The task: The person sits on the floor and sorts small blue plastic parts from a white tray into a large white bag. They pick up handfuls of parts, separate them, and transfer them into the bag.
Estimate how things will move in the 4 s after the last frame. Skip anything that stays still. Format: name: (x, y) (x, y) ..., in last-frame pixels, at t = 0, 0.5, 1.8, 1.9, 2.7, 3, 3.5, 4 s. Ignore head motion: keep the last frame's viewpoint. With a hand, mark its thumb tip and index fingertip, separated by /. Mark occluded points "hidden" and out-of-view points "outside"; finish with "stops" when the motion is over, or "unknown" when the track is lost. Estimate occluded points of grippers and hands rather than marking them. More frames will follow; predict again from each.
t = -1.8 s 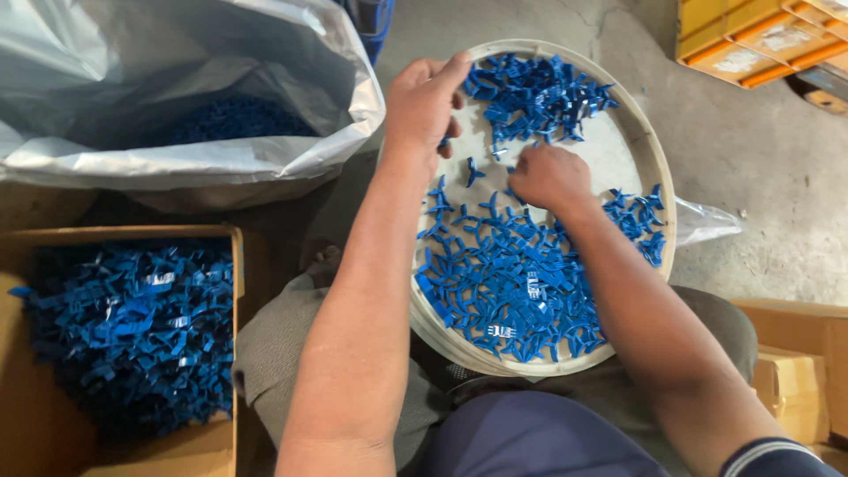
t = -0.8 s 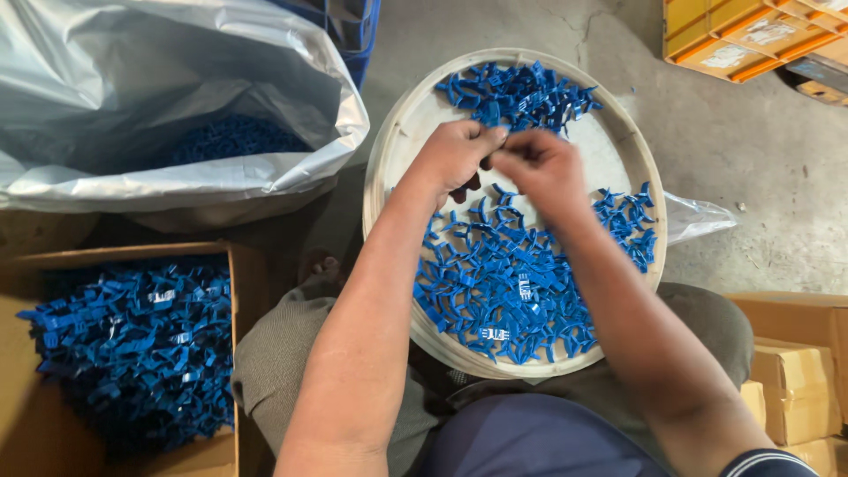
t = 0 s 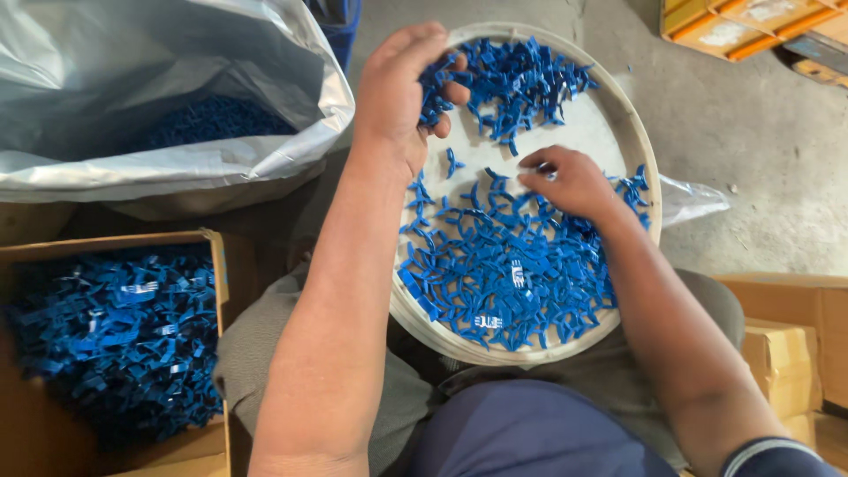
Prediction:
first handful of small blue plastic parts: (435, 90) (431, 137) (439, 105) (441, 108) (447, 111) (438, 112) (438, 94) (437, 95)
left hand: (434, 41)/(440, 34) (440, 79)/(435, 64) (451, 47)/(448, 45) (451, 47)/(449, 44) (459, 49)/(458, 48) (432, 32)/(453, 52) (419, 19)/(437, 24) (431, 22)/(441, 29)
right hand: (529, 173)/(529, 160) (515, 171)/(512, 153) (475, 177)/(470, 176) (481, 189)/(478, 182) (451, 180)/(463, 173) (488, 111)/(500, 107) (467, 117)/(458, 85) (472, 167)/(472, 154)

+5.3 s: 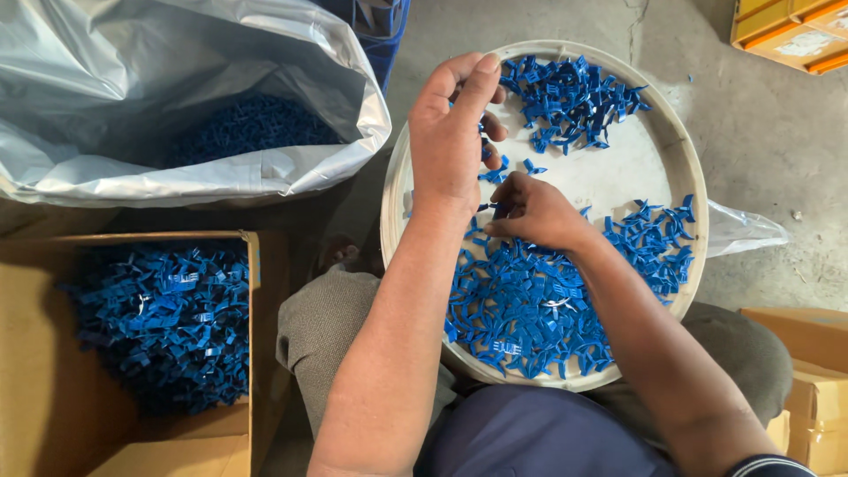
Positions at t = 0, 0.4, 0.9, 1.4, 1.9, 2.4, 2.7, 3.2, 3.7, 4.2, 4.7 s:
first handful of small blue plastic parts: (481, 130) (481, 124) (486, 125) (484, 127) (487, 124) (492, 140) (490, 128) (448, 107) (454, 121) (442, 127) (438, 125)
left hand: (487, 67)/(492, 64) (494, 66)/(495, 63) (497, 72)/(501, 69) (499, 71)/(503, 76) (460, 60)/(496, 75) (489, 63)/(505, 72) (456, 56)/(496, 79) (421, 45)/(442, 47) (431, 46)/(449, 50) (423, 57)/(439, 53) (420, 52)/(438, 48)
right hand: (489, 231)/(495, 199) (488, 207)/(491, 200) (511, 184)/(516, 176) (505, 190)/(513, 181) (541, 159)/(565, 163) (530, 179)/(545, 176) (564, 107)/(569, 85) (480, 111)/(494, 68) (512, 103)/(514, 81) (501, 157)/(503, 146) (523, 190)/(532, 178)

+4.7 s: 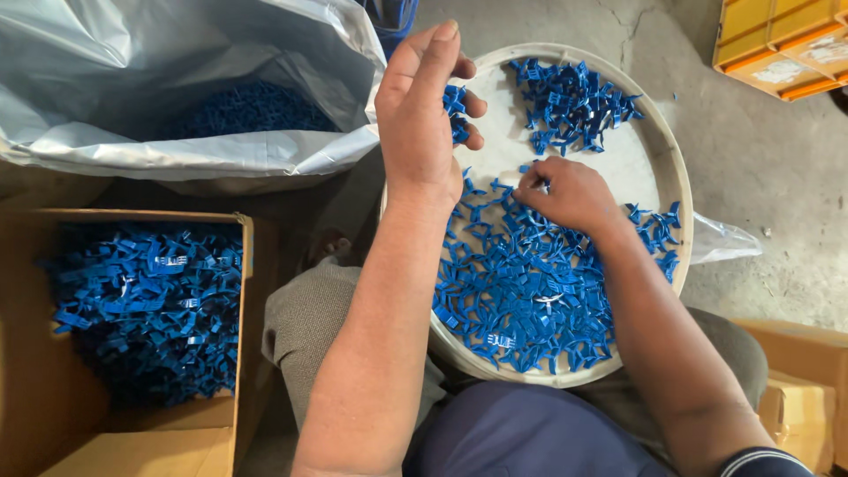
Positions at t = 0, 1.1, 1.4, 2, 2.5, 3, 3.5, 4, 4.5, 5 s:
first handful of small blue plastic parts: (454, 114) (490, 120) (493, 120) (497, 127) (523, 128) (511, 116) (499, 111) (498, 106) (504, 108) (508, 106)
left hand: (446, 37)/(461, 37) (480, 49)/(497, 53) (490, 51)/(500, 52) (493, 52)/(505, 54) (572, 111)/(554, 106) (549, 88)/(538, 86) (536, 82)/(527, 87) (535, 82)/(526, 84) (539, 82)/(528, 86) (545, 78)/(535, 79)
right hand: (523, 194)/(532, 183) (560, 183)/(571, 165) (553, 193)/(565, 193) (557, 211)/(570, 213) (589, 181)/(602, 192) (597, 134)/(582, 143) (564, 172)/(561, 162) (561, 206)/(561, 204) (536, 209)/(531, 194) (585, 158)/(563, 156)

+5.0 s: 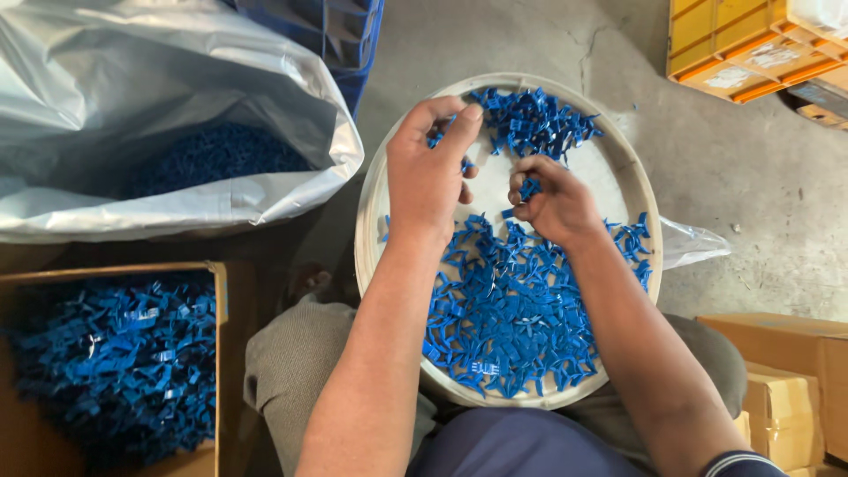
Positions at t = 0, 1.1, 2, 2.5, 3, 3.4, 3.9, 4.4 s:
first handful of small blue plastic parts: (448, 138) (473, 157) hidden hidden hidden hidden hidden hidden
left hand: (478, 110)/(471, 110) (468, 96)/(473, 91) (602, 185)/(573, 122) (362, 69)/(347, 47) (447, 201)/(435, 183) (452, 283)/(443, 245) (512, 170)/(527, 114) (429, 208)/(445, 178)
right hand: (538, 172)/(517, 171) (510, 163)/(491, 170) (471, 72)/(435, 85) (415, 88)/(416, 68) (490, 305)/(485, 281) (549, 322)/(540, 294) (564, 320)/(557, 289) (554, 309)/(546, 280)

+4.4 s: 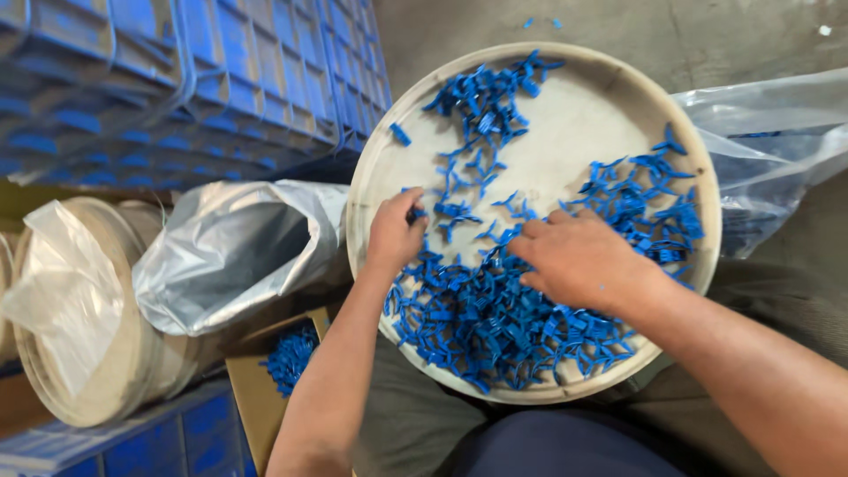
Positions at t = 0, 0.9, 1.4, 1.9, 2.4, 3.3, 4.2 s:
second handful of small blue plastic parts: (415, 213) hidden hidden (412, 210) (460, 221) (451, 217) (436, 214)
left hand: (424, 220)/(422, 189) (420, 226)/(404, 225) (435, 217)/(435, 214) (412, 189)/(421, 190) (479, 216)/(485, 217) (457, 198)/(466, 199) (449, 201)/(440, 206)
right hand: (529, 286)/(520, 255) (474, 222)/(446, 189) (486, 217)/(489, 207) (490, 211)/(494, 197) (476, 233)/(488, 226) (483, 199)/(482, 189) (490, 226)/(498, 216)

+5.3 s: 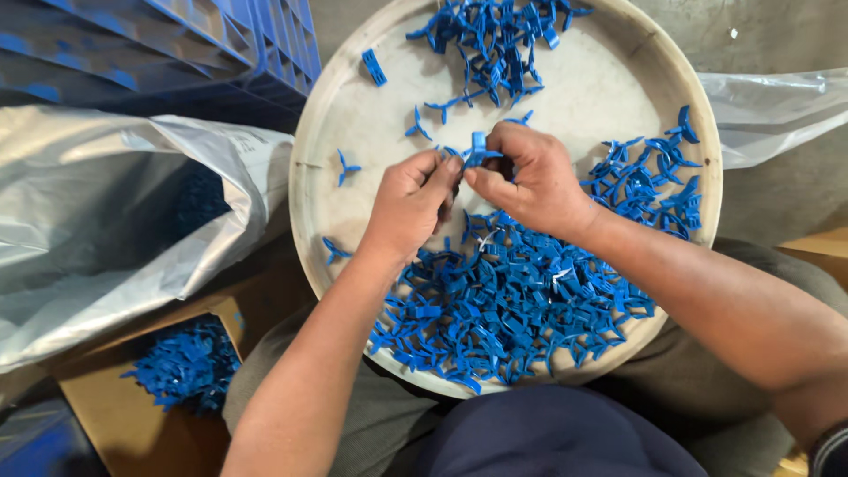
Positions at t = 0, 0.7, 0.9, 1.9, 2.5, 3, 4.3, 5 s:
second handful of small blue plastic parts: (447, 172) (386, 181) (383, 177) (269, 121) (304, 104) (296, 96) (380, 87) (376, 79)
left hand: (456, 160)/(451, 186) (387, 147)/(380, 170) (373, 132)/(380, 150) (254, 84)/(260, 79) (269, 60)/(272, 58) (303, 60)/(307, 71) (393, 66)/(403, 85) (407, 63)/(412, 81)
right hand: (474, 172)/(492, 166) (541, 138)/(535, 128) (555, 123)/(541, 106) (425, 155)/(427, 122) (415, 177)/(420, 139) (513, 136)/(517, 121) (472, 118)/(490, 107) (516, 68)/(517, 45)

